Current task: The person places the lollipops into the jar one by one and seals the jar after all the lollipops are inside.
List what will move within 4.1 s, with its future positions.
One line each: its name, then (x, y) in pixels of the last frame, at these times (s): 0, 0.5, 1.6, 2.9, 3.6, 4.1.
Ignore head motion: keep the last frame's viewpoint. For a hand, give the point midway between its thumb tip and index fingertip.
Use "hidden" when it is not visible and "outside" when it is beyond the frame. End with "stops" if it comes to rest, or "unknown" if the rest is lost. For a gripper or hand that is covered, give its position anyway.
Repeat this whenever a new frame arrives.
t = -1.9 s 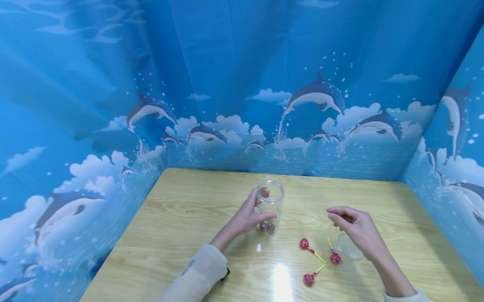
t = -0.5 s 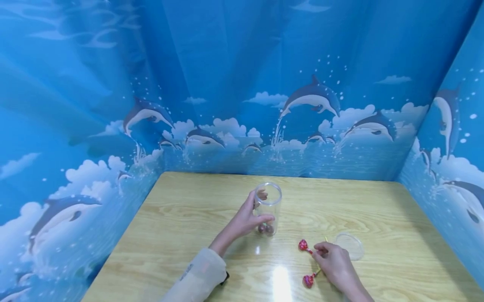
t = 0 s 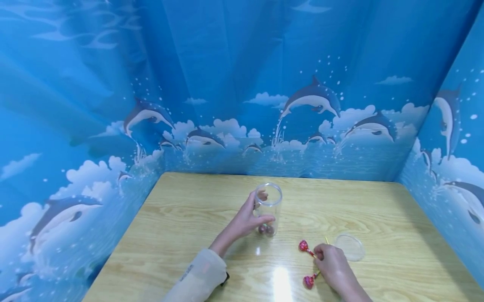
red lollipop with yellow stick: (305, 247) (303, 240) (319, 205) (289, 186) (274, 186) (269, 187)
right hand: (314, 257) (313, 251) (330, 207) (299, 184) (284, 184) (276, 182)

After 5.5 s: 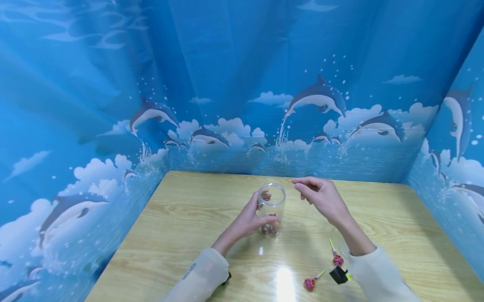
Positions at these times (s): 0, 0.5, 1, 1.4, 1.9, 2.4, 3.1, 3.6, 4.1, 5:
red lollipop with yellow stick: (311, 283) (311, 283) (311, 283) (311, 283) (311, 283) (311, 283) (310, 281) (308, 277) (311, 251) (322, 211)
right hand: (293, 184) (316, 201) (329, 223) (328, 238) (318, 263) (317, 276) (320, 286) (315, 281) (319, 253) (333, 213)

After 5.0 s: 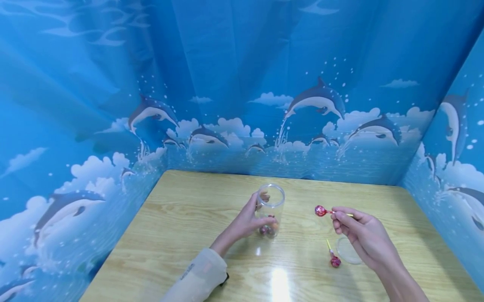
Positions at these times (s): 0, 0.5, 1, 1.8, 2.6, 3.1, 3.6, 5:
red lollipop with yellow stick: (322, 211) (312, 201) (297, 194) (277, 187) (273, 193) hidden hidden hidden
right hand: (333, 214) (322, 202) (306, 193) (284, 183) (274, 185) (275, 183) (298, 188) (332, 239)

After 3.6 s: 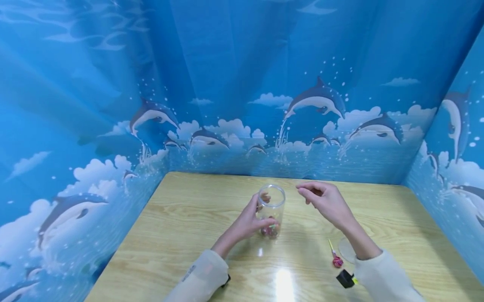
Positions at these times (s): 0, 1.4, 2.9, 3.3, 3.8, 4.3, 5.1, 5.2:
red lollipop with yellow stick: (337, 260) (337, 260) (316, 249) (312, 240) (316, 221) (314, 204) (293, 189) (290, 189)
right hand: (298, 188) (334, 239) (326, 247) (324, 237) (328, 220) (330, 205) (308, 190) (305, 189)

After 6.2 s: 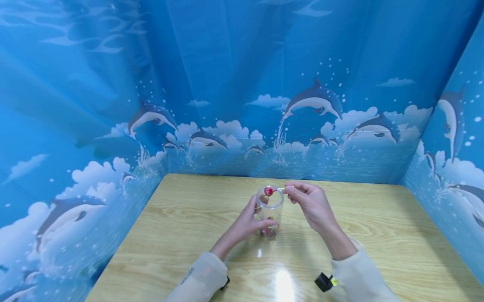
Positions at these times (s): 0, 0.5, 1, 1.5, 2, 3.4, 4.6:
red lollipop with yellow stick: (271, 190) (270, 198) (270, 199) (265, 217) stops
right hand: (283, 187) (276, 186) (271, 186) (278, 186) (301, 193) (356, 234) (351, 249)

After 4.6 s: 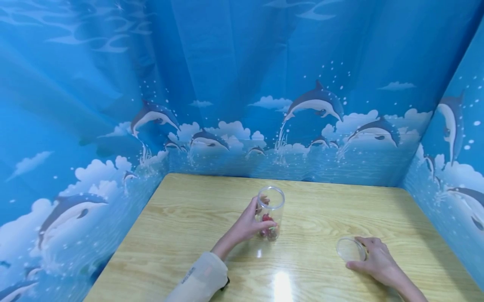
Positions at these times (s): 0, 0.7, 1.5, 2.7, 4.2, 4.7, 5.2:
round translucent jar lid: (351, 251) (336, 233) (312, 207) (298, 200) (272, 193) stops
right hand: (351, 250) (335, 233) (311, 205) (297, 197) (268, 193) (267, 195) (266, 197)

